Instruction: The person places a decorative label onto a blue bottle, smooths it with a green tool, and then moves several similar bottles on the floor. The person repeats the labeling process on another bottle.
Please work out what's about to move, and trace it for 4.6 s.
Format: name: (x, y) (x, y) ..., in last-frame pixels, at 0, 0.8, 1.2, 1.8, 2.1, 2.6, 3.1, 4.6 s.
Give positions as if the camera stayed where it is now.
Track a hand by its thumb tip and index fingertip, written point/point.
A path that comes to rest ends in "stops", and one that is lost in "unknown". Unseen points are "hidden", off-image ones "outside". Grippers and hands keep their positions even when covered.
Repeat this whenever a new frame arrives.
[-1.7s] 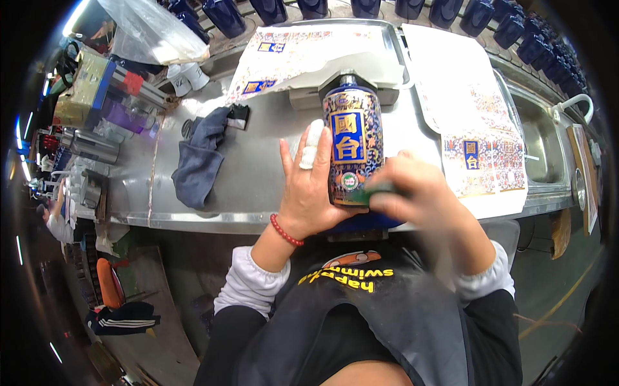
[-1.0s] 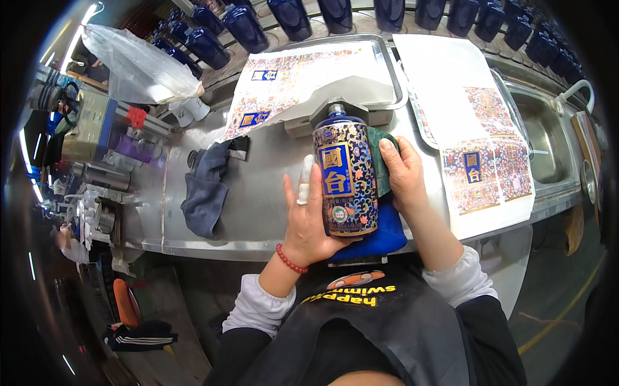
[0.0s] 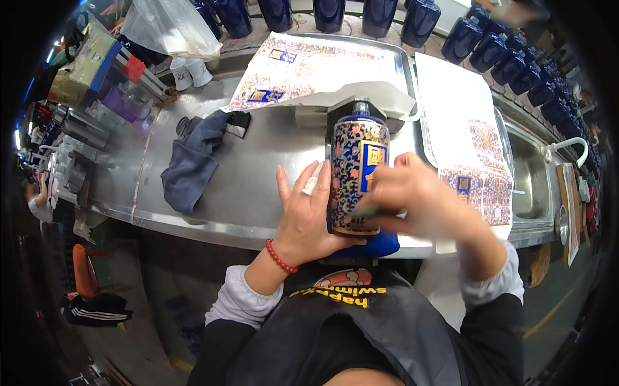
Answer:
blue bottle with decorative label: (358, 172) (356, 162) (361, 165) (363, 166) (368, 164) (375, 166) (377, 169) (369, 182)
green scraper: (372, 208) (372, 254) (381, 224) (394, 223) (381, 222) (393, 209) (394, 187) (396, 144)
right hand: (369, 184)/(367, 175) (389, 250)/(380, 239) (383, 240)/(378, 229) (394, 211)/(398, 192) (381, 211)/(380, 184) (398, 192)/(397, 162) (392, 170)/(389, 137) (394, 127)/(387, 109)

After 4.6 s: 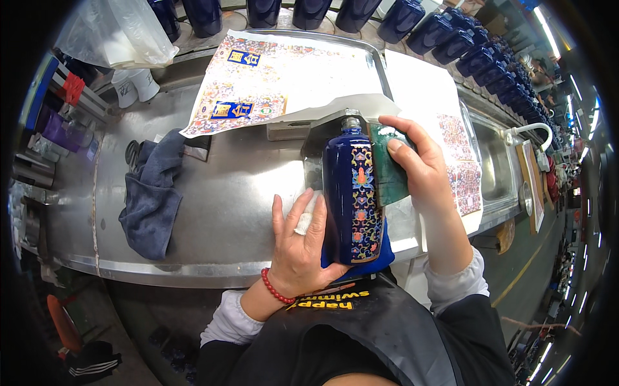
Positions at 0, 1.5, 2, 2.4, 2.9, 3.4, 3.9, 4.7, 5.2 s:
blue bottle with decorative label: (352, 193) (354, 193) (352, 186) (352, 186) (350, 188) (349, 187) (347, 186) (338, 187) (350, 193)
green scraper: (391, 162) (399, 163) (346, 255) (409, 207) (399, 200) (386, 245) (381, 264) (392, 246) (390, 212)
left hand: (346, 259)/(321, 195) (377, 212)/(361, 148) (322, 188)/(300, 138) (375, 239)/(367, 180) (357, 243)/(326, 183) (329, 241)/(310, 193) (349, 250)/(326, 202) (350, 255)/(311, 196) (354, 275)/(337, 198)
right hand: (391, 144)/(378, 122) (398, 175)/(400, 143) (366, 237)/(357, 227) (414, 195)/(407, 186) (394, 210)/(395, 197) (386, 254)/(383, 248) (377, 250)/(377, 245) (391, 244)/(390, 230) (384, 198)/(382, 194)

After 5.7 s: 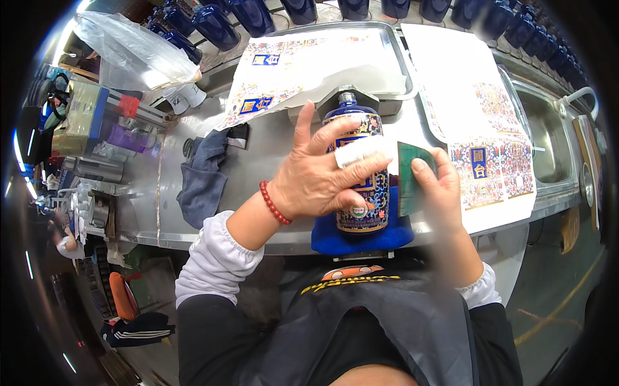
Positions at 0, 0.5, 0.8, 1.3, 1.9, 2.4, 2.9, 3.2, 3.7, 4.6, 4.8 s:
blue bottle with decorative label: (356, 166) (356, 166) (356, 166) (356, 166) (354, 163) (354, 164) (355, 166) (358, 167) (354, 165) (333, 174) (334, 174)
green scraper: (413, 178) (430, 185) (417, 181) (359, 120) (400, 224) (418, 206) (404, 198) (403, 199) hidden hidden (534, 171)
left hand: (366, 207)/(379, 159) (369, 217)/(388, 175) (339, 186)/(354, 146) (331, 200)/(321, 152) (368, 227)/(324, 165) (367, 230)/(320, 163) (368, 240)/(323, 147) (381, 213)/(351, 119) (371, 230)/(351, 168) (350, 257)/(299, 184) (349, 251)/(292, 182)
right hand: (414, 161)/(412, 156) (428, 172)/(429, 167) (413, 175)/(416, 164) (359, 141)/(351, 124) (395, 231)/(393, 218) (415, 192)/(414, 191) (402, 184)/(401, 182) (397, 182)/(398, 181) (501, 143)/(488, 122) (547, 157)/(545, 157) (539, 154)/(534, 153)

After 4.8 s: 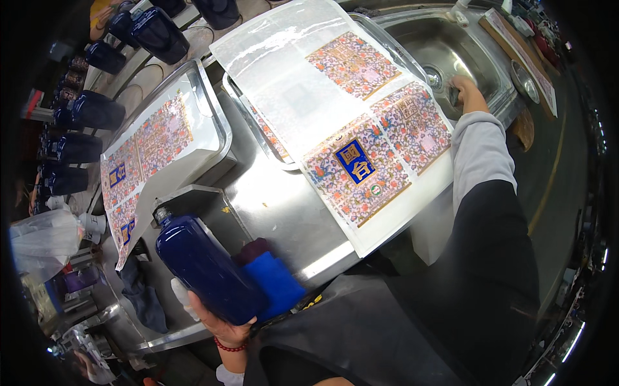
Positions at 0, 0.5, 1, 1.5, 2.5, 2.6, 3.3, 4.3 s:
blue bottle with decorative label: (207, 267) (206, 267) (209, 267) (212, 269) (215, 260) (216, 259) (222, 249) (216, 260)
floral decal label: (353, 66) (353, 66) (350, 55) (349, 35) (270, 69) (270, 65) (193, 164) (185, 323)
left hand: (260, 319)/(184, 289) (260, 319)/(184, 290) (268, 321)/(191, 293) (273, 321)/(199, 295) (269, 303)/(188, 283) (270, 304)/(189, 283) (265, 308)/(194, 271) (175, 243)/(183, 241)
right hand: (451, 76)/(446, 77) (368, 41)/(346, 40) (345, 24)/(346, 7) (353, 13)/(359, 9) outside outside/(323, 1) (285, 41)/(288, 29) (197, 221)/(215, 212)

